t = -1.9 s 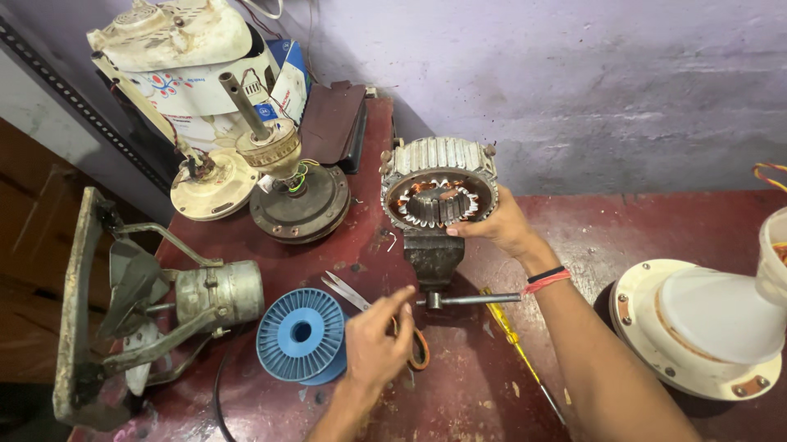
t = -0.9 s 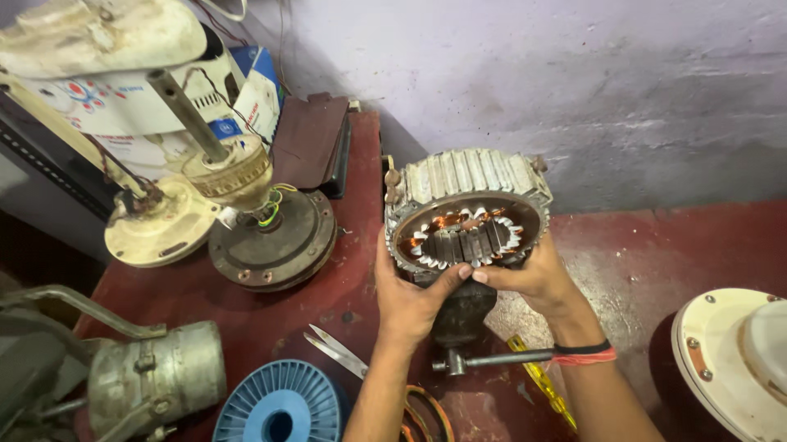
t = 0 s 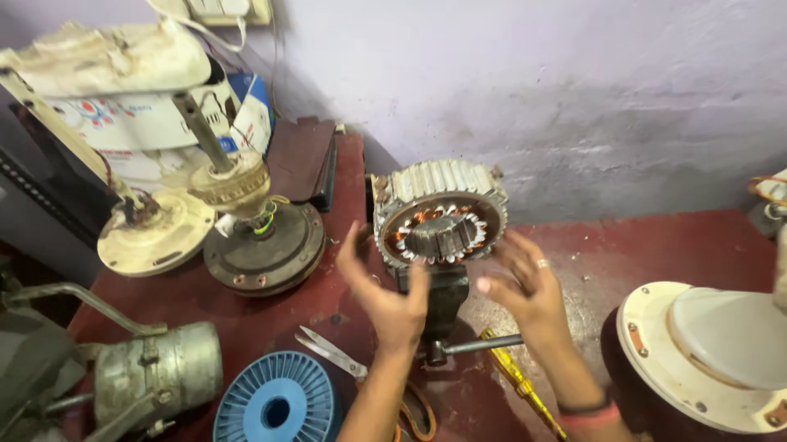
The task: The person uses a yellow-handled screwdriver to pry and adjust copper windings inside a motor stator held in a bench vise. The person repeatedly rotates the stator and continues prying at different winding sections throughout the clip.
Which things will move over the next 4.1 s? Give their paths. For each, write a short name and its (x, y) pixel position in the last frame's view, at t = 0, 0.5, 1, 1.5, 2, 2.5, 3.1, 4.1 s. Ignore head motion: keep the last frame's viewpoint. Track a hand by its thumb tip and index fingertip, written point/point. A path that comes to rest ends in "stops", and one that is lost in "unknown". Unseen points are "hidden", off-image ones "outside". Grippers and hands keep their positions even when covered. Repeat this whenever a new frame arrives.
left hand: (416, 262)/(355, 230) (443, 283)/(452, 262) (451, 281)/(463, 255) (450, 284)/(467, 259) (453, 286)/(466, 261) (458, 285)/(468, 261) (460, 285)/(460, 271) (465, 299)/(457, 281)
right hand: (483, 285)/(508, 234) (473, 277)/(482, 267) (470, 281)/(472, 281) (478, 370)/(482, 361) (477, 355)/(486, 363) (486, 341)/(491, 337) (466, 262)/(462, 220) (471, 263)/(477, 214)

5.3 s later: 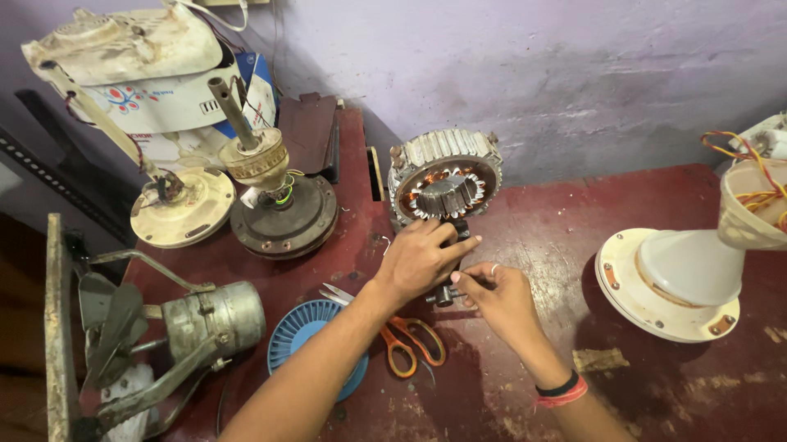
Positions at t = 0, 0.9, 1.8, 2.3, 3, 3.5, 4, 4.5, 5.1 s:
left hand: (457, 265)/(477, 241) (461, 258)/(474, 242) (437, 246)/(450, 200) (428, 241)/(442, 210) (432, 246)/(447, 208) (429, 248)/(443, 199) (425, 249)/(436, 210) (434, 252)/(447, 196) (452, 228)/(445, 194)
right hand: (455, 279)/(458, 282) (482, 271)/(482, 266) (461, 206)/(468, 189) (481, 218)/(484, 209) (469, 212)/(472, 200) (451, 228)/(454, 221) (452, 226)/(456, 221) (454, 227)/(459, 218) (473, 230)/(478, 223)

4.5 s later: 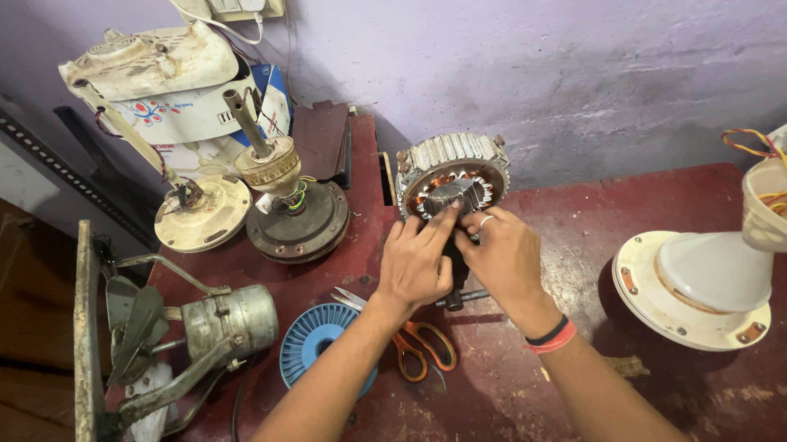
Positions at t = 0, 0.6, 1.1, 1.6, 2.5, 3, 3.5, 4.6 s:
left hand: (441, 256)/(453, 199) (459, 231)/(451, 197) (450, 241)/(447, 195) (468, 237)/(452, 192) (462, 225)/(456, 204) (462, 223)/(454, 204) (482, 248)/(486, 221) (486, 294)/(505, 280)
right hand: (461, 230)/(466, 221) (480, 233)/(485, 226) (474, 213)/(478, 210) (482, 228)/(486, 222) (493, 140)/(488, 149) (468, 155)/(460, 153) (496, 136)/(483, 132) (483, 169)/(479, 174)

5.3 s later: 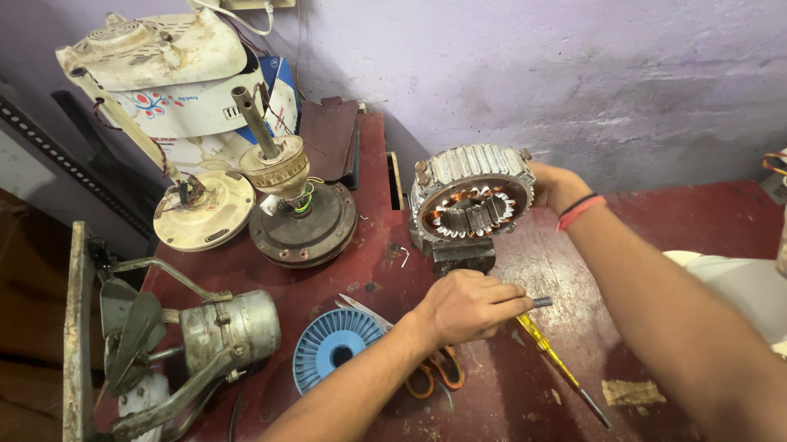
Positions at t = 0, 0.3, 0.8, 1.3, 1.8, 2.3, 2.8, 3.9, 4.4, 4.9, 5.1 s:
left hand: (506, 315)/(527, 304) (505, 317)/(526, 305) (504, 328)/(526, 319) (506, 319)/(518, 309) (469, 271)/(477, 237) (494, 289)/(493, 276) (468, 262)/(466, 250) (506, 282)/(492, 275) (523, 283)/(544, 299) (537, 367)/(541, 373) (534, 391)/(535, 396)
right hand: (495, 169)/(489, 179) (532, 192)/(503, 180) (480, 237)/(483, 196) (481, 239)/(483, 193) stops

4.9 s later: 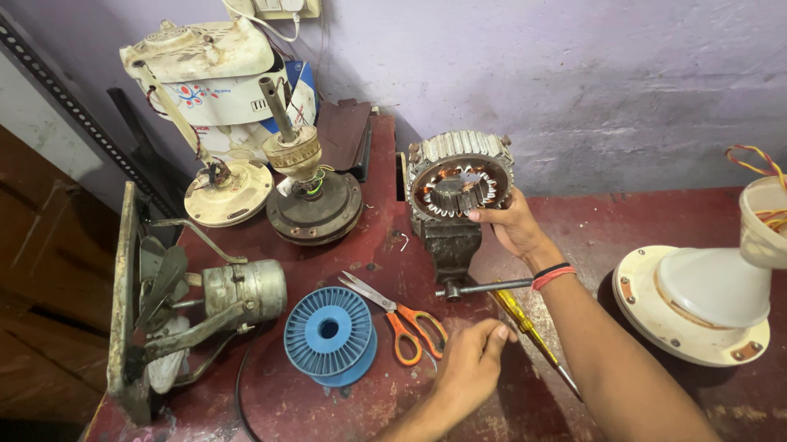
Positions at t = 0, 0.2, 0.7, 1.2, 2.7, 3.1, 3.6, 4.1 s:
left hand: (506, 327)/(511, 335) (503, 350)/(506, 358) (495, 344)/(476, 320) (499, 254)/(483, 251) (451, 240)/(463, 217) (450, 238)/(464, 213) (452, 238)/(461, 218) (458, 239)/(465, 219)
right hand: (472, 216)/(472, 179) (472, 218)/(471, 179) (482, 214)/(475, 176) (479, 211)/(479, 173) (480, 214)/(481, 179) (475, 216)/(478, 179) (469, 221)/(474, 184) (490, 241)/(508, 195)

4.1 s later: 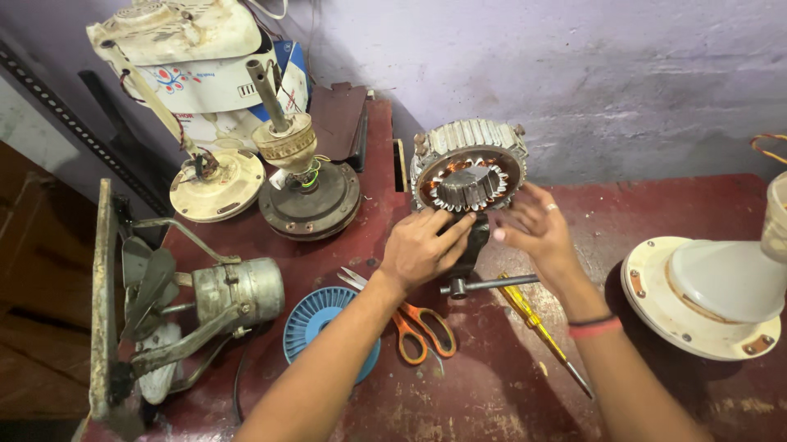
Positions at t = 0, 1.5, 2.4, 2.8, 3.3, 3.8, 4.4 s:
left hand: (465, 236)/(474, 215) (445, 237)/(457, 201) (474, 232)/(463, 198) (475, 220)/(455, 201) (471, 225)/(457, 201) (474, 239)/(463, 188) (460, 238)/(464, 193)
right hand: (497, 236)/(515, 187) (489, 197)/(493, 186) (497, 217)/(501, 212) (503, 224)/(505, 229) (499, 219)/(503, 229) (485, 224)/(489, 222) (479, 225)/(482, 213)

